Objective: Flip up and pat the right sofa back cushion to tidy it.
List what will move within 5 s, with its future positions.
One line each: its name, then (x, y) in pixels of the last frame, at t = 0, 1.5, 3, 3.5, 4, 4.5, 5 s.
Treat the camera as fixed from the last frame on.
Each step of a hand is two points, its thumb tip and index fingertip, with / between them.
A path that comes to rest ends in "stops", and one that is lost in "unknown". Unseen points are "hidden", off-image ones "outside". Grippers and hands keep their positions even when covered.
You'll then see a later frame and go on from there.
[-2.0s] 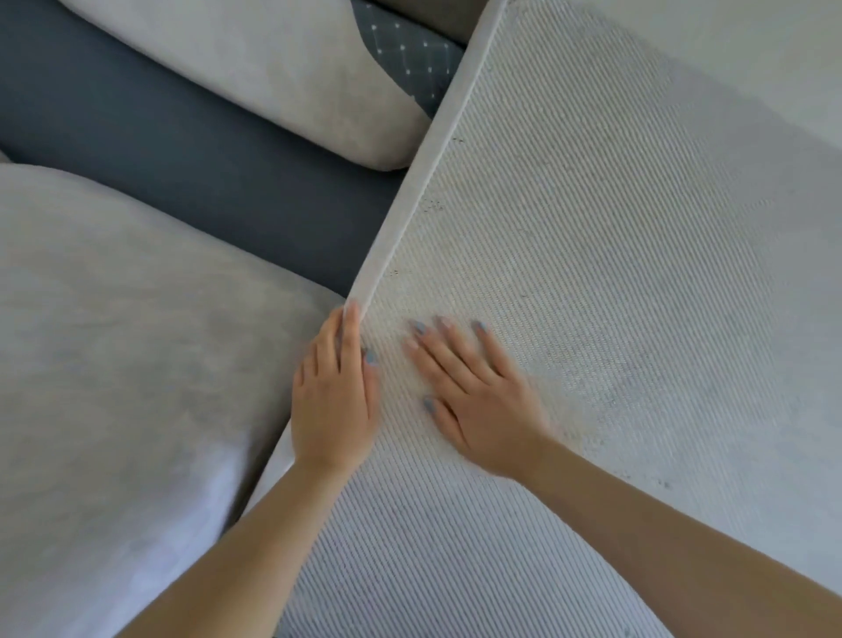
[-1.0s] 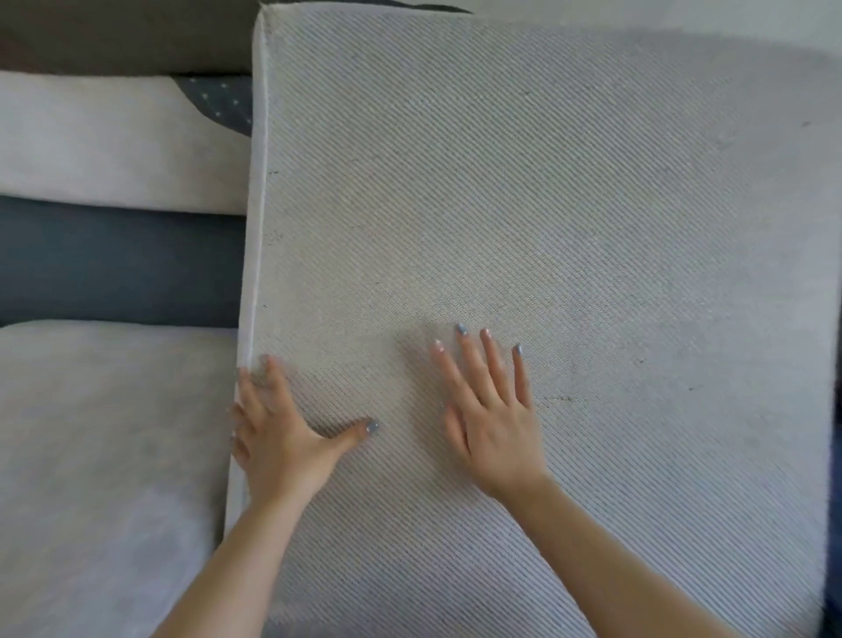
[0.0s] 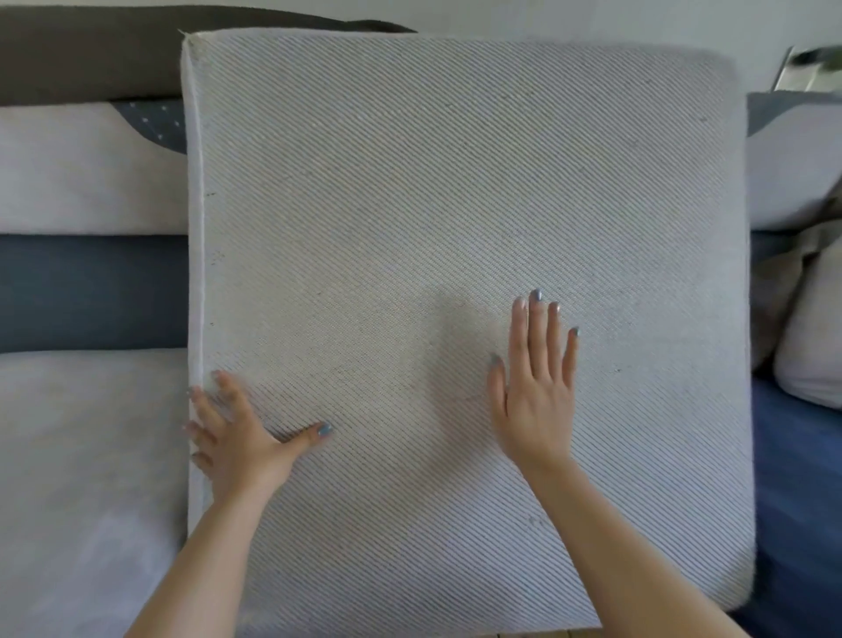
right hand: (499, 361)/(522, 312) (655, 351)/(704, 334) (725, 370)/(765, 370) (696, 404)/(740, 405) (627, 416)/(680, 400) (574, 426)/(612, 397) (525, 428)/(561, 389)

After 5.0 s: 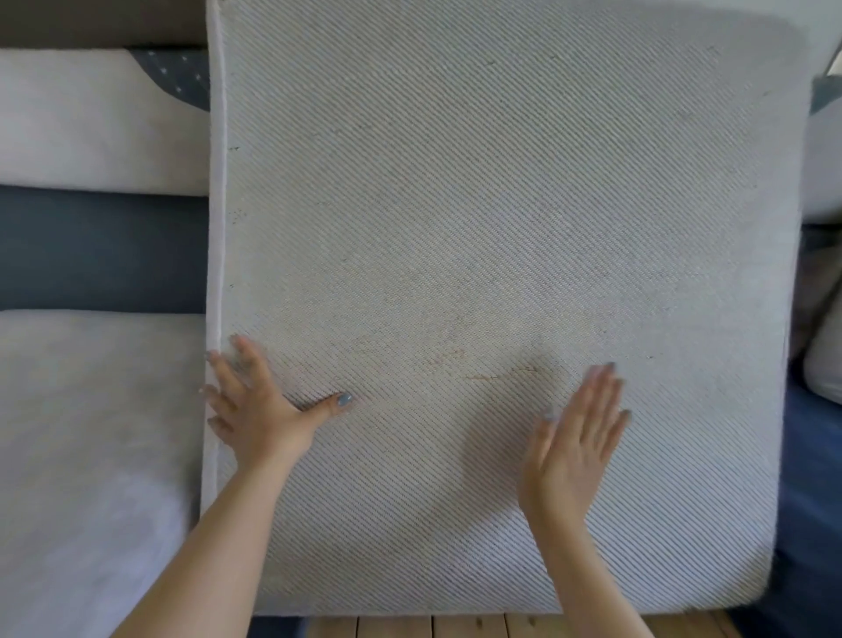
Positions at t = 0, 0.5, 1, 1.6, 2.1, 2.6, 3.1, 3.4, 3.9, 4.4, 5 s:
left hand: (346, 397)/(236, 333) (338, 411)/(243, 342) (301, 440)/(248, 361) (226, 426)/(195, 396) (255, 463)/(208, 429) (320, 549)/(217, 474) (330, 599)/(232, 519) (323, 604)/(240, 525) (332, 603)/(238, 526) (344, 595)/(232, 521) (343, 600)/(236, 524)
right hand: (552, 412)/(593, 374) (464, 431)/(476, 380) (390, 461)/(364, 413) (354, 456)/(320, 414) (292, 449)/(261, 404) (239, 462)/(206, 414) (231, 521)/(192, 476) (249, 546)/(200, 513) (300, 542)/(260, 503) (373, 542)/(335, 504) (441, 520)/(417, 478)

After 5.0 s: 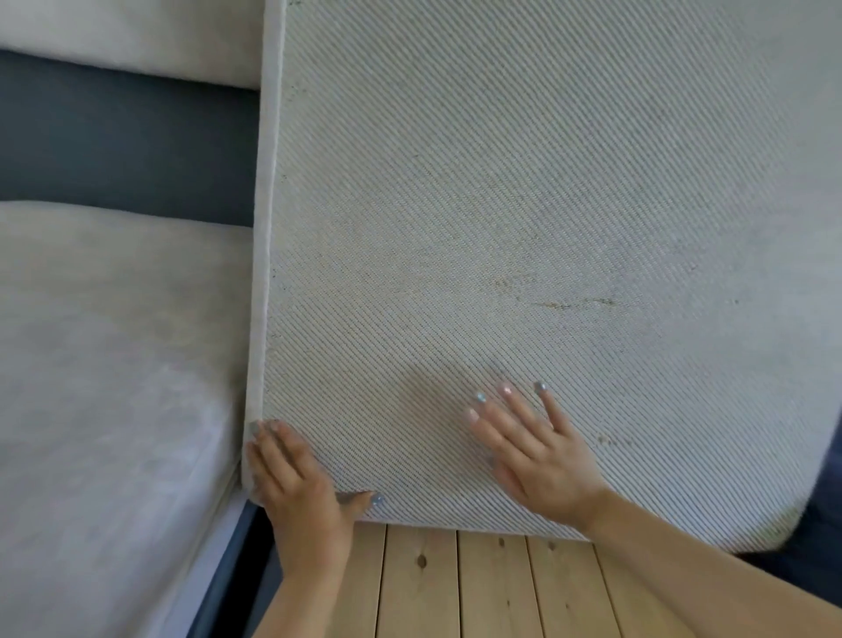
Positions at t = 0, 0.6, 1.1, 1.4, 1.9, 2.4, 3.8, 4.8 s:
left hand: (380, 507)/(279, 426) (377, 495)/(274, 424) (374, 496)/(275, 423) stops
right hand: (488, 442)/(472, 398) (535, 427)/(553, 377) (556, 441)/(590, 398) (567, 456)/(606, 416) (596, 463)/(642, 434) (636, 459)/(686, 439) (757, 448)/(799, 455) (762, 501)/(787, 524)

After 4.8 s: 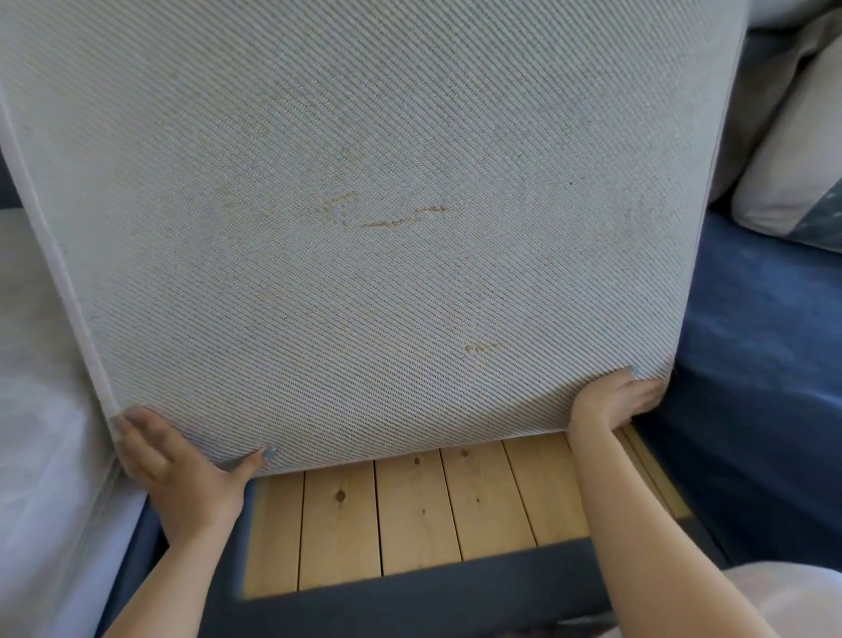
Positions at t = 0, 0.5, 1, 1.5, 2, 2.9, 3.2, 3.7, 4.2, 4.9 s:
left hand: (266, 452)/(133, 411) (264, 454)/(132, 413) (268, 452)/(137, 411) (267, 450)/(134, 410) (267, 453)/(134, 411) (265, 456)/(148, 407) (244, 464)/(143, 409) (230, 476)/(136, 408) (174, 494)/(104, 452) (117, 508)/(162, 474)

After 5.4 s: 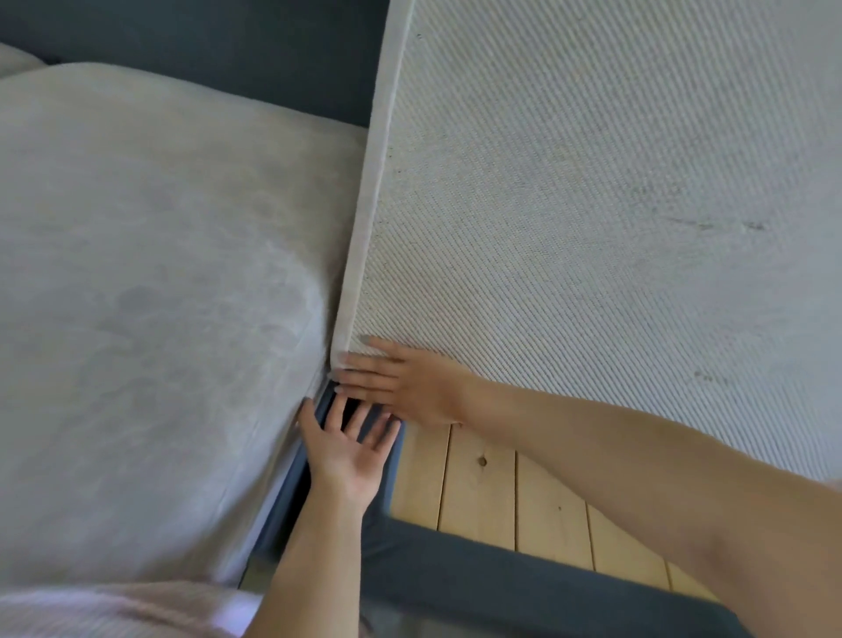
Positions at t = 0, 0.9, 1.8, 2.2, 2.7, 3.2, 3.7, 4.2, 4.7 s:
light gray square sofa cushion: (625, 191) (625, 191) (633, 140) (635, 174) (768, 151) outside outside outside outside
left hand: (315, 393)/(354, 383) (566, 390)/(588, 372) outside outside unknown
right hand: (376, 411)/(332, 383) (715, 472)/(663, 419) outside outside unknown

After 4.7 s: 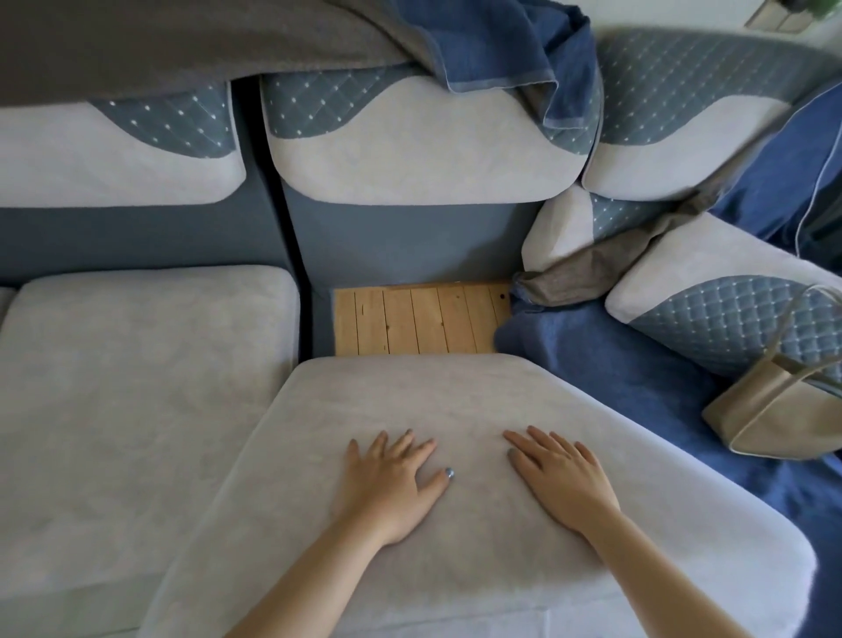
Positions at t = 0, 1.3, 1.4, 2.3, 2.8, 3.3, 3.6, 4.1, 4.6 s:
light gray square sofa cushion: (467, 493) (442, 441) (437, 429) (419, 367) (419, 386) (420, 390) (423, 401) stops
left hand: (449, 469)/(435, 434) (432, 507)/(424, 482) (425, 507)/(417, 479) (403, 502)/(392, 439) (402, 516)/(395, 445) (395, 493)/(374, 444) (378, 484)/(391, 507) (369, 474)/(388, 492) (404, 495)/(385, 447)
right hand: (514, 451)/(505, 426) (500, 486)/(493, 455) (493, 488)/(487, 459) (449, 474)/(452, 428) (451, 495)/(428, 438) (436, 472)/(430, 432) (450, 480)/(463, 505) (463, 463)/(453, 499) (426, 501)/(413, 447)

